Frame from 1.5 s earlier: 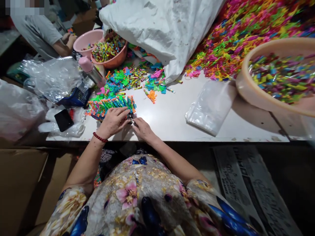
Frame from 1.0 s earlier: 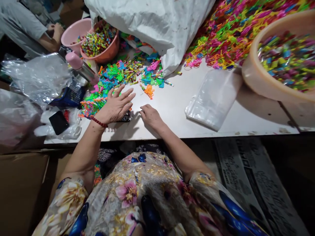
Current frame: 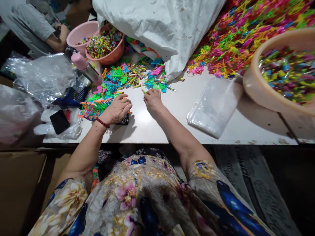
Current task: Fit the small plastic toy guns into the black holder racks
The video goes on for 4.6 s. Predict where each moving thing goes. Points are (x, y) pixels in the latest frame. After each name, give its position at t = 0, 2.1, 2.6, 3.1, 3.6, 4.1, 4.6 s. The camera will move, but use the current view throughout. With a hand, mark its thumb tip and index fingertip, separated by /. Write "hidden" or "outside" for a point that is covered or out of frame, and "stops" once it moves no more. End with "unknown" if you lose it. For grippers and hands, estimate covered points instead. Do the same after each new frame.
black holder rack with toy guns: (105, 110) (107, 111) (111, 110) (117, 112) (112, 111) (109, 113) (108, 119)
orange toy gun: (147, 94) (153, 116) stops
left hand: (131, 105)/(132, 111) (125, 111)/(128, 107) (125, 111)/(127, 108) (126, 113)/(127, 99) (133, 109)/(130, 106) (131, 115)/(130, 115) (102, 111)/(100, 102)
right hand: (144, 100)/(143, 99) (128, 110)/(125, 112) unknown

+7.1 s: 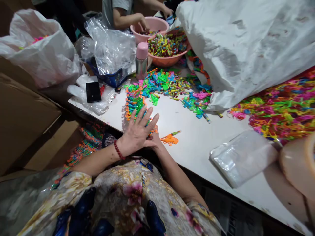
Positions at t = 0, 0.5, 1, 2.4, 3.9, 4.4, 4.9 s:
black holder rack with toy guns: (136, 113) (134, 108) (137, 102) (140, 104) (134, 104) stops
left hand: (156, 142)/(158, 114) (153, 123)/(153, 114) (151, 117)/(153, 109) (155, 108)/(156, 106) (134, 99)/(132, 88) (133, 100)/(131, 88) (146, 109)/(152, 102)

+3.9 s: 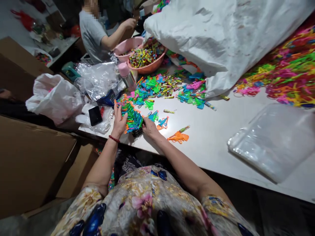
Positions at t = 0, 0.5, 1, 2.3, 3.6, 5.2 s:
black holder rack with toy guns: (129, 117) (131, 118) (130, 117) (132, 117) (133, 115) (143, 117)
bunch of blue toy guns: hidden (139, 122) (141, 123) (147, 124) (176, 111) (176, 111)
left hand: (127, 113)/(123, 104) (126, 113)/(123, 104) (139, 118)/(144, 110) (139, 118)/(144, 112) (131, 111)/(130, 110) (160, 121)/(158, 122)
right hand: (142, 125)/(139, 123) (144, 126)/(142, 126) (143, 127)/(142, 125) (139, 123)/(141, 124) (144, 135)/(146, 131) unknown

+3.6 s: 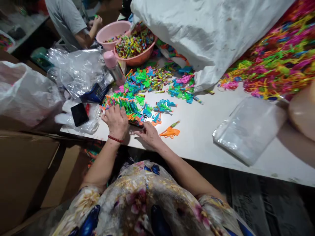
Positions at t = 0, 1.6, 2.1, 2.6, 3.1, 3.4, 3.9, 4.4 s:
black holder rack with toy guns: (123, 113) (135, 115) (132, 114) (131, 114) (132, 115) (130, 114) stops
left hand: (121, 109)/(120, 107) (152, 119)/(150, 119) (151, 121)/(149, 120) (150, 121)/(149, 121) (151, 123)/(150, 120) (147, 120)/(150, 115) (146, 122)/(149, 118) (147, 123)/(147, 123)

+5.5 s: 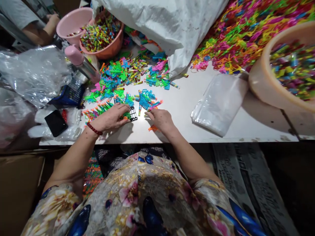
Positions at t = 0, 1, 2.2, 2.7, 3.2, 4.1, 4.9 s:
black holder rack with toy guns: (111, 114) (116, 114) (111, 116) (105, 123) stops
left hand: (129, 119)/(130, 115) (117, 124)/(121, 118) (108, 111)/(107, 98) (76, 126)/(88, 120) (79, 116)/(90, 104) (108, 134)/(108, 123) (108, 128)/(111, 124)
right hand: (145, 113)/(149, 118) (149, 109)/(154, 95) (130, 120)/(126, 115) unknown

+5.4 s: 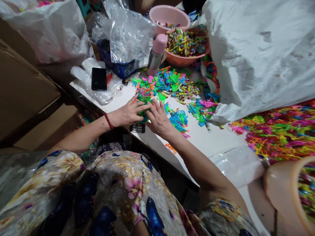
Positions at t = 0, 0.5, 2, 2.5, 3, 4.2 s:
blue toy gun: hidden hidden (181, 123) (181, 124) hidden (152, 114)
left hand: (140, 118)/(141, 120) (140, 116)/(139, 119) (153, 123)/(164, 102) (150, 108)/(158, 104) (149, 110)/(155, 105) (148, 109)/(156, 105)
right hand: (144, 121)/(142, 111) (145, 118)/(141, 109) (150, 138)/(147, 138) (163, 125)/(163, 125) unknown

